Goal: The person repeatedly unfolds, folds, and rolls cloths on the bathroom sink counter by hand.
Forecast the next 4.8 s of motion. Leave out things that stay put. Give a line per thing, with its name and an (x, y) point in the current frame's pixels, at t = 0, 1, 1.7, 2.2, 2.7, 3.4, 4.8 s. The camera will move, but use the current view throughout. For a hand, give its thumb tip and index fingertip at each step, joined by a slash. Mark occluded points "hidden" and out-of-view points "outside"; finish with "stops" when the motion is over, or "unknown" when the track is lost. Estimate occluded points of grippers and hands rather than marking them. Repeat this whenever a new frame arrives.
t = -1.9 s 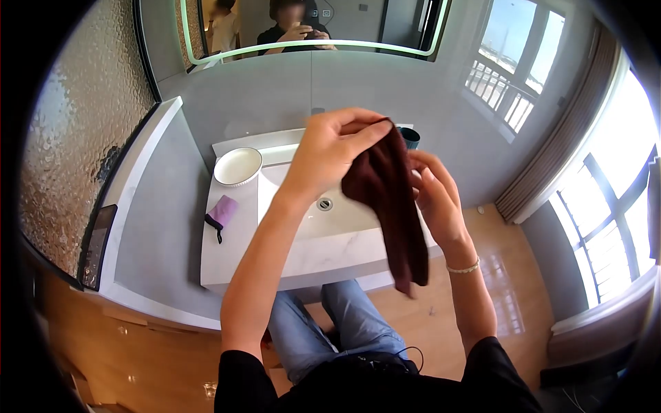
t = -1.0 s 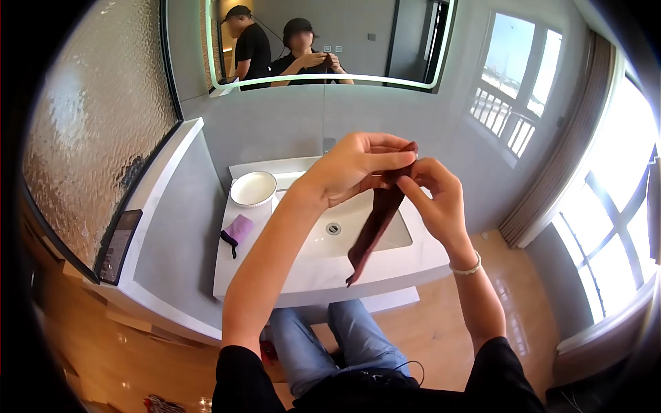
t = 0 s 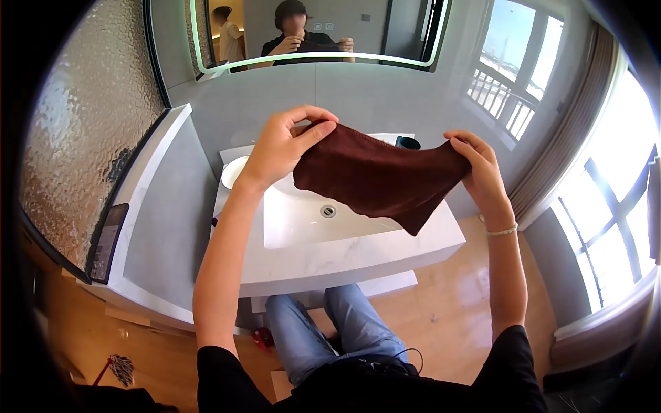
maroon cloth: (380, 178) (352, 262) (359, 273) (353, 257) (352, 255) (346, 232) (344, 247)
left hand: (331, 125)/(334, 124) (314, 298)/(310, 292) (327, 322)/(322, 317) (317, 242)/(308, 241) (318, 242)/(317, 239) (307, 219)/(303, 216) (318, 232)/(313, 229)
right hand: (455, 139)/(443, 134) (418, 281)/(412, 281) (430, 297)/(426, 298) (399, 235)/(399, 234) (394, 233)/(393, 228) (387, 209)/(387, 208) (364, 233)/(365, 219)

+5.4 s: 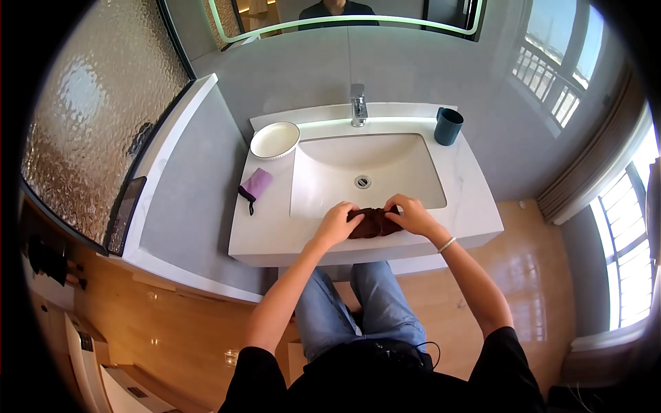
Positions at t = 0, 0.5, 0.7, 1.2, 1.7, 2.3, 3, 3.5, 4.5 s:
maroon cloth: (373, 222) (375, 221) (373, 210) (333, 223) (337, 232) (335, 247) (267, 225) (255, 224) (255, 224)
purple and gray cloth with loop: (255, 185) (255, 185) (255, 185) (255, 185) (255, 185) (255, 185) (255, 185) (263, 178) (426, 248)
left hand: (361, 216)/(357, 211) (362, 213)/(348, 204) (360, 205)/(351, 208) (331, 230)/(325, 233) (335, 246)/(319, 231) (303, 228)/(314, 236) (252, 204)/(253, 222) (260, 189)/(255, 179) (383, 241)/(382, 214)
right hand: (389, 214)/(387, 208) (392, 210)/(400, 207) (387, 202)/(394, 197) (345, 238)/(346, 227) (352, 254)/(353, 235) (334, 253)/(334, 244) (310, 263)/(306, 267) (371, 307)/(365, 311) (455, 253)/(453, 238)

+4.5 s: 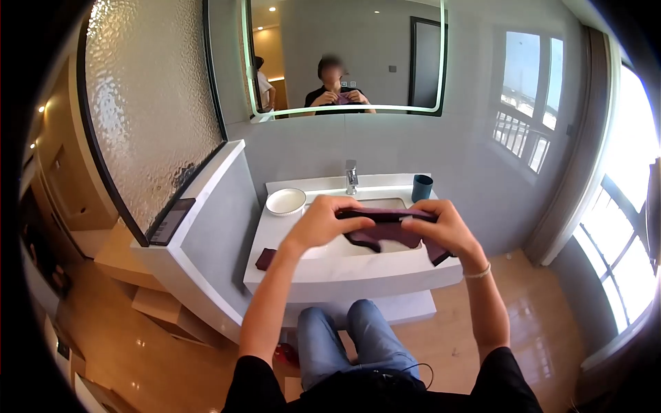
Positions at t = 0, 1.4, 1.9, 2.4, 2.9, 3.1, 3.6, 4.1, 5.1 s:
purple and gray cloth with loop: (390, 227) (380, 259) (380, 267) (377, 268) (367, 261) (367, 258) (365, 261) (365, 256) (366, 252)
left hand: (366, 226)/(365, 215) (340, 280)/(343, 277) (337, 272)/(333, 270) (338, 265)/(333, 262) (335, 255)/(329, 257) (337, 248)/(330, 255) (360, 254)/(352, 246) (356, 268)/(352, 254) (363, 262)/(357, 251)
right hand: (404, 222)/(406, 223) (414, 271)/(415, 268) (415, 265)/(415, 262) (406, 252)/(406, 247) (397, 245)/(396, 243) (394, 246)/(395, 241) (364, 248)/(368, 234) (378, 265)/(376, 258) (377, 263)/(375, 254)

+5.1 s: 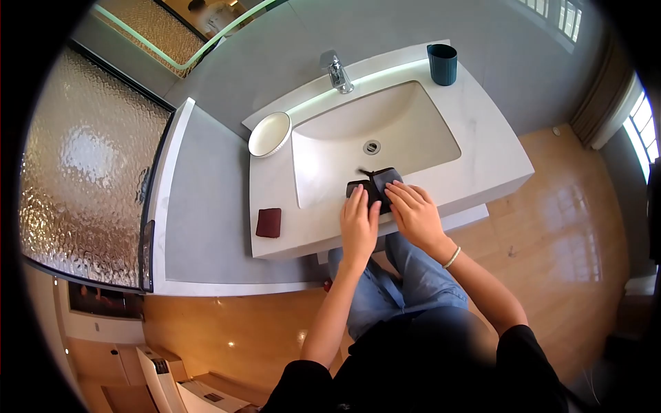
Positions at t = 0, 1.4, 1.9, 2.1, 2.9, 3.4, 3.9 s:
purple and gray cloth with loop: (375, 191) (366, 219) (365, 216) (361, 209) (351, 213) (354, 211) (355, 207)
left hand: (376, 203)/(364, 188) (343, 222)/(330, 206) (355, 236)/(357, 216) (328, 208)/(330, 202) (302, 227)/(309, 238) (305, 205)/(302, 227) (339, 195)/(327, 197)
right hand: (395, 205)/(389, 191) (391, 203)/(396, 180) (389, 226)/(385, 218) (394, 190)/(394, 186) (401, 204)/(404, 197) (402, 188)/(409, 187) (362, 191)/(367, 181)

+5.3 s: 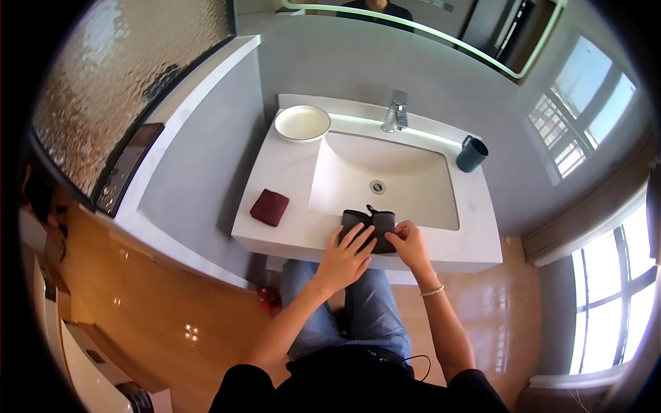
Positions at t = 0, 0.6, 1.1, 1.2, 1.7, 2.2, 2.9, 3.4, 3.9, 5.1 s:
purple and gray cloth with loop: (370, 228) (356, 225) (347, 223) (347, 222) (353, 229) (363, 243) (309, 179) (296, 173) (296, 173) (291, 162)
left hand: (368, 258)/(373, 239) (349, 254)/(347, 238) (341, 215)/(332, 218) (340, 212)/(332, 211) (367, 207)/(356, 212) (386, 224)/(374, 219) (278, 247)/(296, 252) (293, 263)/(298, 267) (288, 210)/(266, 188) (306, 159)/(279, 146)
right hand: (387, 233)/(395, 231) (352, 244)/(355, 231) (352, 261)/(354, 238) (351, 262)/(352, 240) (368, 258)/(369, 245) (380, 255)/(377, 242) (327, 171)/(320, 181) (344, 218)/(344, 223) (357, 216)/(363, 232) (365, 214)/(367, 229)

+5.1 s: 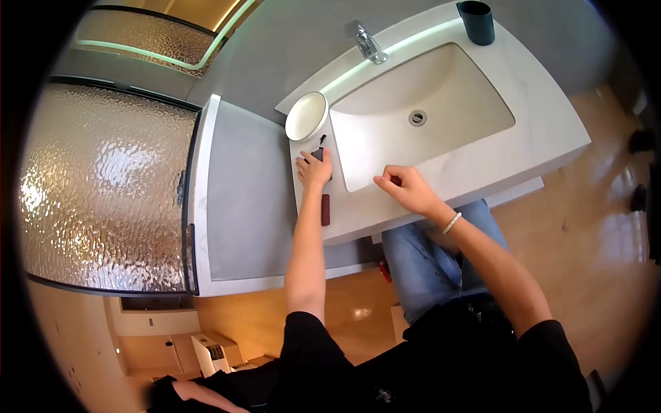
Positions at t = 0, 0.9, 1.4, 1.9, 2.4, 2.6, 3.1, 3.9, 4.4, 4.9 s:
purple and gray cloth with loop: (318, 156) (315, 160) (364, 169) (360, 172) (369, 167) (367, 165) (365, 166) (360, 170) (360, 170) (358, 188)
left hand: (325, 147)/(300, 151) (320, 159)/(310, 161) (343, 157)/(355, 153) (347, 171)/(355, 167) (369, 188)/(355, 159) (361, 184)/(353, 161) (352, 177)/(350, 161) (354, 182)/(353, 165) (349, 180)/(352, 168) (332, 183)/(349, 171)
right hand: (377, 179)/(392, 190) (371, 180)/(389, 189) (366, 179)/(372, 172) (368, 182)/(372, 174) (377, 168)/(379, 161) (375, 172)/(380, 163) (373, 183)/(382, 172) (372, 184)/(377, 172) (373, 175)/(378, 166) (371, 175)/(368, 157)

